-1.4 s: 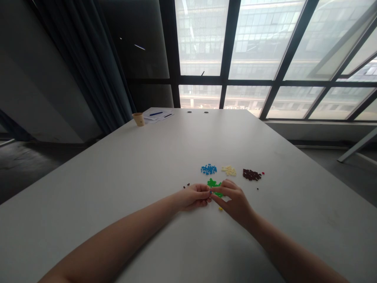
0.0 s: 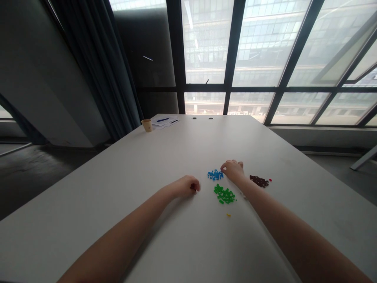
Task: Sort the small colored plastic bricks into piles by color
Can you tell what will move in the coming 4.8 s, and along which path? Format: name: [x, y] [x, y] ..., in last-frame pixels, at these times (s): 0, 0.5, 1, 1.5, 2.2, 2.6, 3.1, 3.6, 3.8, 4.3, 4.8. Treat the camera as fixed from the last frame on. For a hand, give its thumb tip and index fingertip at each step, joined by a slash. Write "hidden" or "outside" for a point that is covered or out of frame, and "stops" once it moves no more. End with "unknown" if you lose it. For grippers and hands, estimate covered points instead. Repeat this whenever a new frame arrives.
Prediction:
small dark brown brick: [195, 189] [201, 188] [225, 188] [227, 193] [234, 193] [267, 173] hidden hidden hidden hidden hidden
tiny dark brown brick: [193, 192] [193, 192] [193, 192] [193, 192] [193, 192] [193, 192] [192, 191] [223, 184] [233, 186] [236, 189] hidden
left hand: [194, 193]/[200, 193] [200, 192]/[205, 191] [228, 192]/[223, 184] [227, 193]/[225, 181] [235, 194]/[225, 183] [209, 195]/[210, 188] [194, 191]/[199, 193] [224, 189]/[220, 182] [233, 187]/[226, 180] [233, 188]/[226, 185] [230, 188]/[225, 185]
right hand: [224, 169]/[221, 171] [227, 169]/[224, 169] [227, 191]/[223, 186] [227, 194]/[224, 193] [233, 192]/[230, 192] [265, 173]/[261, 173] [267, 177]/[264, 178] [252, 173]/[246, 171] [239, 187]/[233, 183] [237, 192]/[233, 190] [241, 190]/[237, 190]

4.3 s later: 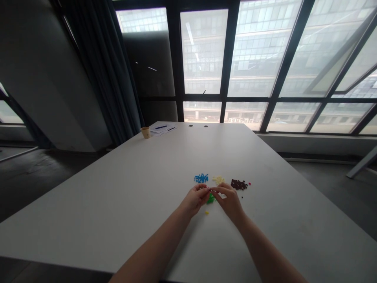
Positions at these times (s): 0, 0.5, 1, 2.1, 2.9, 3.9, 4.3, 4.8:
tiny dark brown brick: [211, 189] hidden hidden [211, 194] [208, 191] [248, 179] [250, 180] hidden
left hand: [210, 189]/[205, 186] [208, 189]/[205, 187] [206, 195]/[206, 194] [211, 196]/[212, 196] [208, 193]/[208, 194] [206, 188]/[206, 191] [202, 185]/[203, 187] [192, 233]/[190, 211]
right hand: [213, 192]/[210, 191] [218, 191]/[215, 191] [216, 200]/[211, 201] [211, 195]/[211, 200] [212, 195]/[211, 193] [249, 180]/[249, 181] [251, 178]/[251, 180] [223, 240]/[230, 218]

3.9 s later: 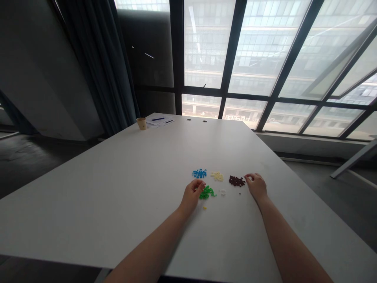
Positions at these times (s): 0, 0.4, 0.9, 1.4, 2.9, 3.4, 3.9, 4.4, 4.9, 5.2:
left hand: [206, 184]/[205, 187] [201, 180]/[202, 183] [190, 229]/[188, 206] [197, 232]/[191, 208] [194, 225]/[183, 207] [193, 225]/[179, 208] [197, 224]/[183, 203] [197, 224]/[186, 203] unknown
right hand: [246, 177]/[246, 178] [248, 176]/[248, 177] [221, 235]/[228, 214] [204, 232]/[212, 211] unknown

